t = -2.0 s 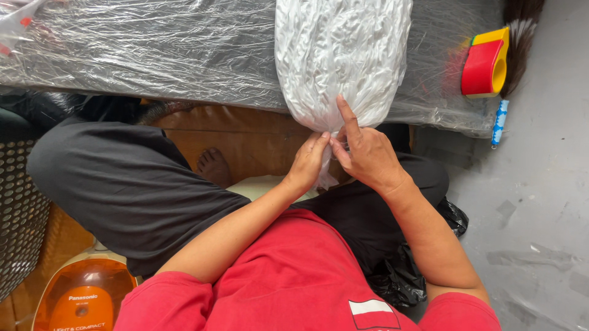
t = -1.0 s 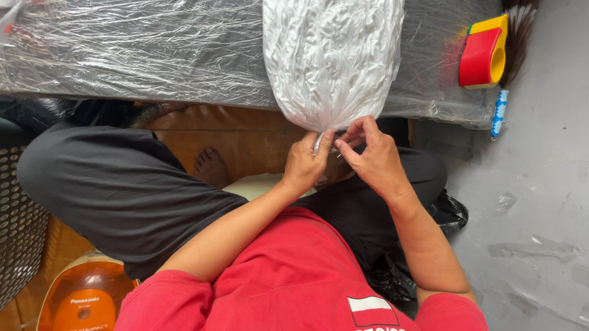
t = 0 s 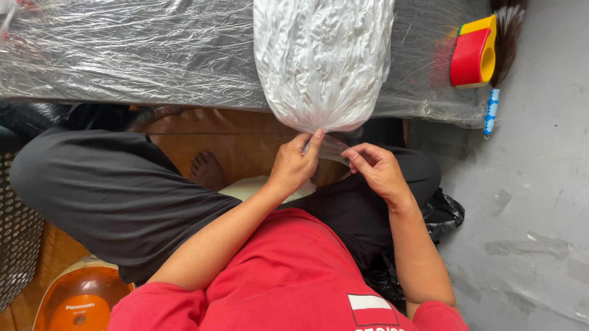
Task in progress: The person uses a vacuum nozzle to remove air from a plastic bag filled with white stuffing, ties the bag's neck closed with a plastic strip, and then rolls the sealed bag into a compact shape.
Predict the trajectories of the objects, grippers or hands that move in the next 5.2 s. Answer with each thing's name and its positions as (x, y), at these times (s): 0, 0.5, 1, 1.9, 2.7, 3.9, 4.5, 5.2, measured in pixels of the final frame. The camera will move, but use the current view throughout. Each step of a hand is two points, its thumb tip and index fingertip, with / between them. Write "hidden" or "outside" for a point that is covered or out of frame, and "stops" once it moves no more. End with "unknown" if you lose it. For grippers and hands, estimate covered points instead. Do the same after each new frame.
clear plastic tape strip: (335, 149) (328, 146) hidden hidden hidden (299, 154) (297, 155) (321, 157)
left hand: (321, 132)/(321, 153) (313, 130)/(318, 148) (314, 142)/(320, 153) (316, 149)/(316, 152) (316, 152)/(313, 148) (317, 157)/(313, 150) (318, 157)/(314, 152) (323, 159)/(319, 151)
right hand: (349, 152)/(343, 154) (336, 145)/(333, 152) (317, 141)/(313, 141) (270, 136)/(257, 129) (294, 143)/(282, 142) (344, 161)/(334, 168) (298, 175)/(306, 142) (307, 157)/(307, 156)

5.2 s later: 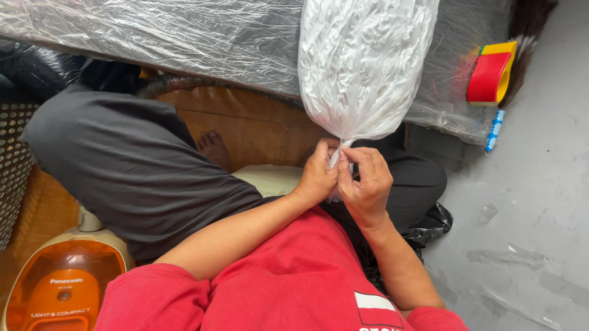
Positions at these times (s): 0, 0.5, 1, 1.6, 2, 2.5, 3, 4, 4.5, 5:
plastic bag of white stuffing: (365, 64) (365, 76) (359, 82) (358, 79) (356, 75) (358, 74) stops
clear plastic tape strip: (347, 153) (361, 156) (361, 158) (360, 159) (360, 160) (358, 153) (359, 158) (359, 154) (357, 155) hidden
left hand: (345, 155)/(341, 147) (349, 160)/(351, 148) (349, 159)/(351, 153) (354, 151)/(347, 159) (350, 152)/(344, 160) (354, 157)/(344, 157) (352, 158)/(341, 165) (354, 156)/(350, 159) (356, 157)/(352, 160) (355, 154)/(347, 167)
right hand: (343, 151)/(344, 150) (371, 161)/(369, 159) (352, 155)/(352, 152) (365, 165)/(361, 156) (364, 166)/(375, 156) (365, 157)/(363, 157) stops

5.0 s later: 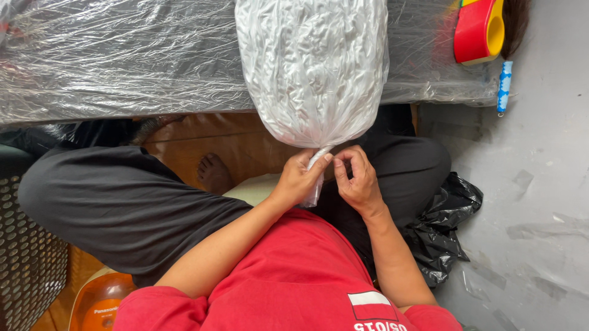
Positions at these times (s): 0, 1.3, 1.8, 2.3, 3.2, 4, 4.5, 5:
plastic bag of white stuffing: (312, 69) (313, 61) (312, 50) (308, 47) (307, 48) (304, 44) (308, 38) (313, 33)
left hand: (328, 154)/(324, 168) (323, 147)/(333, 163) (319, 149)/(321, 158) (308, 148)/(310, 156) (305, 152)/(305, 162) (302, 161)/(300, 172) (312, 180)/(303, 173) (316, 176)/(308, 170)
right hand: (336, 158)/(336, 158) (324, 155)/(319, 142) (329, 148)/(323, 147) (327, 148)/(326, 152) (323, 163)/(334, 169) (325, 174)/(329, 174) (330, 173)/(338, 171) (320, 175)/(334, 183)

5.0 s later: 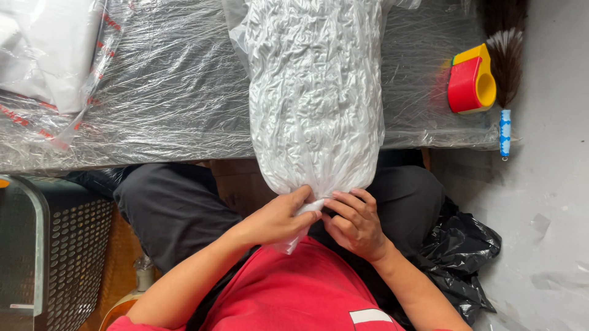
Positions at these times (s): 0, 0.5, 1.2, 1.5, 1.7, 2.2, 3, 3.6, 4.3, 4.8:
plastic bag of white stuffing: (316, 97) (317, 91) (316, 87) (314, 80) (315, 78) (316, 73) (310, 47) (311, 46) (305, 70) (298, 75)
left hand: (317, 214)/(312, 208) (317, 203)/(314, 203) (314, 219)/(332, 190) (311, 180)/(323, 161) (316, 173)/(323, 147) (307, 152)/(313, 134) (320, 109)/(312, 99) (302, 104)/(311, 78) (288, 158)/(299, 116) (291, 164)/(285, 132)
right hand: (322, 213)/(333, 221) (316, 202)/(321, 204) (326, 191)/(329, 190) (318, 182)/(321, 174) (322, 176)/(329, 165) (320, 189)/(313, 179) (322, 122)/(321, 96) (320, 126)/(319, 67) (337, 204)/(344, 196) (340, 206)/(341, 202)

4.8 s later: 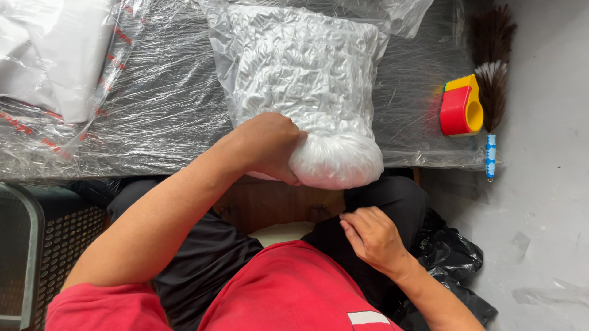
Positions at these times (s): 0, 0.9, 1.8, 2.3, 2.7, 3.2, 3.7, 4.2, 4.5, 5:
plastic bag of white stuffing: (306, 97) (299, 65) (305, 61) (299, 125) (297, 107) (295, 90) (306, 95) (307, 85) stops
left hand: (295, 181)/(290, 149) (306, 112)/(297, 109) (305, 131)/(313, 61) (309, 189)/(307, 132) (314, 149)/(295, 116) (316, 90)/(303, 90) (327, 89)/(323, 42) (330, 45)/(305, 28) (327, 21)/(294, 40) (333, 32)/(293, 36)
right hand: (341, 223)/(342, 219) (316, 140)/(321, 80) (323, 107)/(320, 62) (325, 177)/(336, 121) (314, 165)/(328, 95) (319, 122)/(322, 71) (326, 108)/(325, 56) (330, 36)/(330, 27) (325, 26)/(322, 31) (321, 27)/(322, 44)

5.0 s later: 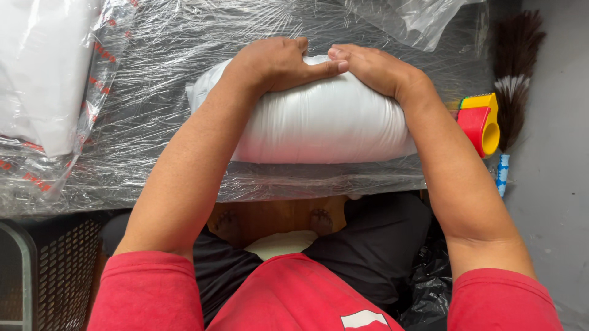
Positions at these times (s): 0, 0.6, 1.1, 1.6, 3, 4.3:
plastic bag of white stuffing: (311, 110) (311, 166) (315, 181) (317, 205) (324, 153) (324, 152)
left hand: (347, 67)/(299, 57) (327, 233)/(324, 141) (309, 246)/(312, 176) (309, 232)/(320, 218) (310, 193)/(346, 149) (318, 177)/(337, 153)
right hand: (332, 53)/(331, 63) (336, 194)/(352, 150) (331, 230)/(352, 178) (329, 254)/(350, 199) (341, 189)/(351, 168) (334, 194)/(353, 160)

